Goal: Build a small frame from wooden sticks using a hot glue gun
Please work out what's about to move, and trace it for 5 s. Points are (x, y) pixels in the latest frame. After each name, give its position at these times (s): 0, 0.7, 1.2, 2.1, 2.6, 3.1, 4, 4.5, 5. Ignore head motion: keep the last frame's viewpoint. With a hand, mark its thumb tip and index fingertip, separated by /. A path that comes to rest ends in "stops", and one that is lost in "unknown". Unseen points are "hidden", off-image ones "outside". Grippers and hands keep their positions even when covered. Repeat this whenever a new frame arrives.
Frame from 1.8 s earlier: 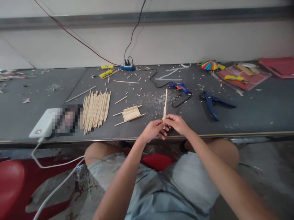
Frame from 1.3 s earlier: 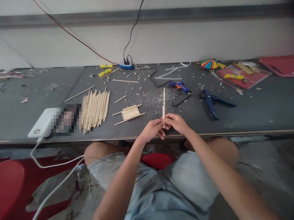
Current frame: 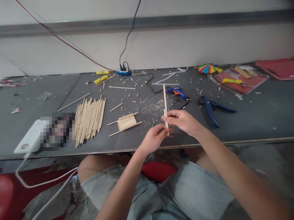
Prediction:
short wooden stick: (166, 122) (166, 114) (166, 115) (165, 117) (164, 118) (164, 118) (159, 123) (160, 125) (160, 128)
wooden stick: (166, 110) (165, 100) (165, 100) (165, 104) (164, 104) (164, 105) (160, 111) (161, 113) (162, 116)
left hand: (171, 129)/(173, 131) (172, 119)/(175, 119) (172, 119)/(176, 120) (171, 119)/(176, 119) (170, 120)/(176, 119) (170, 120)/(175, 119) (165, 126)/(166, 125) (164, 128)/(166, 129) (166, 131)/(167, 132)
right hand: (164, 119)/(162, 120) (164, 110)/(161, 111) (163, 110)/(161, 112) (162, 111)/(161, 114) (162, 112)/(160, 115) (162, 113)/(160, 115) (200, 100)/(205, 97) unknown

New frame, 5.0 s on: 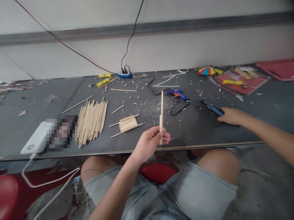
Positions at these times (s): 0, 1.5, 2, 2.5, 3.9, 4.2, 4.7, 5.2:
short wooden stick: (160, 130) (163, 141) (163, 142) (160, 135) (155, 128) (160, 134) (164, 148) (164, 152)
wooden stick: (162, 118) (167, 129) (167, 129) (162, 135) (156, 128) (161, 134) (165, 148) (166, 152)
blue cutting pliers: (216, 111) (182, 131) (181, 131) (184, 117) (213, 110) (214, 113) stops
left hand: (166, 132)/(168, 133) (170, 143)/(169, 147) (168, 143)/(168, 148) (165, 137)/(167, 139) (160, 130)/(160, 129) (166, 136)/(166, 136) (170, 152)/(174, 152) (168, 181)/(156, 130)
right hand: (219, 115)/(219, 114) (196, 140)/(184, 137) (191, 138)/(185, 134) (186, 123)/(193, 127) (212, 113)/(215, 108) (189, 124)/(186, 121) (163, 137)/(166, 145) (161, 137)/(165, 144)

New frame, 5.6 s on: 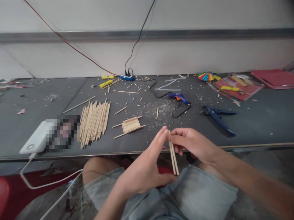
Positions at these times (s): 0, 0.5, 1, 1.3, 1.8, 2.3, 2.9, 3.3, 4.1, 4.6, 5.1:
short wooden stick: (171, 153) (171, 153) (170, 154) (170, 154) (170, 154) (171, 153) (170, 150) (168, 146) (155, 139) (149, 132) (151, 134)
wooden stick: (174, 153) (173, 153) (172, 154) (172, 154) (172, 154) (173, 153) (172, 150) (170, 146) (160, 138) (163, 136) (163, 132)
left hand: (174, 180)/(166, 129) (173, 176)/(166, 129) (173, 179)/(163, 129) (172, 178)/(164, 129) (173, 178)/(165, 130) (176, 181)/(166, 130) (177, 173)/(164, 128) (177, 168)/(160, 125) (160, 151)/(150, 125) (157, 143)/(142, 122) (157, 142)/(147, 122)
right hand: (166, 138)/(171, 144) (167, 139)/(168, 145) (166, 141)/(167, 146) (166, 142)/(169, 148) (165, 140)/(167, 146) (167, 139)/(168, 145) (166, 137)/(165, 141) (164, 137)/(163, 140) (157, 132)/(156, 133) (161, 132)/(160, 131) (162, 131)/(159, 132)

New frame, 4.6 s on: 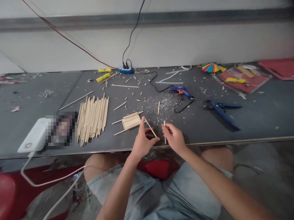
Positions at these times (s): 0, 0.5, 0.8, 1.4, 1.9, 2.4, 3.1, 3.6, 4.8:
short wooden stick: (151, 128) (152, 130) (152, 129) (155, 128) (154, 122) (152, 121) (155, 123) hidden (151, 121)
wooden stick: (165, 132) (165, 127) (165, 127) (165, 125) stops
small wooden stick piece: (158, 108) (158, 108) (158, 108) (158, 108) (158, 108) (158, 108) (158, 108) (158, 108) (118, 105)
left hand: (159, 139)/(143, 118) (159, 138)/(148, 118) (159, 138)/(153, 121) (161, 140)/(159, 124) (160, 131)/(157, 117) (159, 131)/(155, 116) (163, 129)/(157, 119) (161, 115)/(157, 113) (119, 111)/(116, 107)

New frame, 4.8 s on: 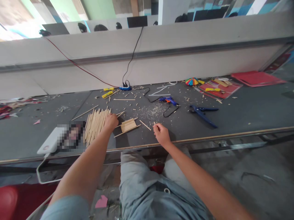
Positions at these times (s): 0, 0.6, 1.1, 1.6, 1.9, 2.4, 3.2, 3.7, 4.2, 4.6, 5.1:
small wooden stick piece: (118, 114) (118, 114) hidden hidden hidden hidden hidden hidden (110, 117) stops
short wooden stick: (120, 114) (121, 113) (115, 115) hidden hidden hidden hidden hidden (112, 118) stops
left hand: (119, 119)/(117, 116) (115, 116)/(117, 115) (115, 119)/(115, 114) (125, 108)/(126, 108) (128, 108)/(128, 104) (136, 109)/(138, 103) (142, 107)/(146, 103) (128, 99)/(127, 99) (121, 107)/(122, 108) (122, 102)/(123, 104) (106, 104)/(105, 104)

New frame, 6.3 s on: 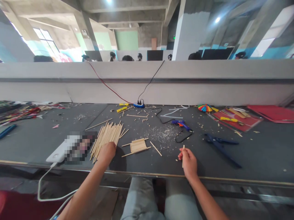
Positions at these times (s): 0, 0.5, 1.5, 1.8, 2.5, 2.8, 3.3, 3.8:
wooden stick: (183, 155) (184, 154) (185, 156) (187, 152) (175, 143) (177, 145) stops
long wooden stick: hidden hidden (122, 124) (151, 140) (153, 137) (155, 138) (160, 142) (162, 143)
left hand: (116, 148)/(115, 148) (119, 146)/(116, 143) (121, 138)/(122, 141) (145, 154)/(147, 152) (150, 152)/(150, 152) (151, 153)/(152, 153) (151, 155)/(153, 153) (152, 156)/(154, 156)
right hand: (183, 149)/(180, 150) (183, 149)/(180, 150) (185, 149)/(182, 149) (188, 147)/(184, 144) (179, 148)/(173, 142) (186, 144)/(182, 141) (222, 145)/(227, 141) (228, 153)/(225, 141)

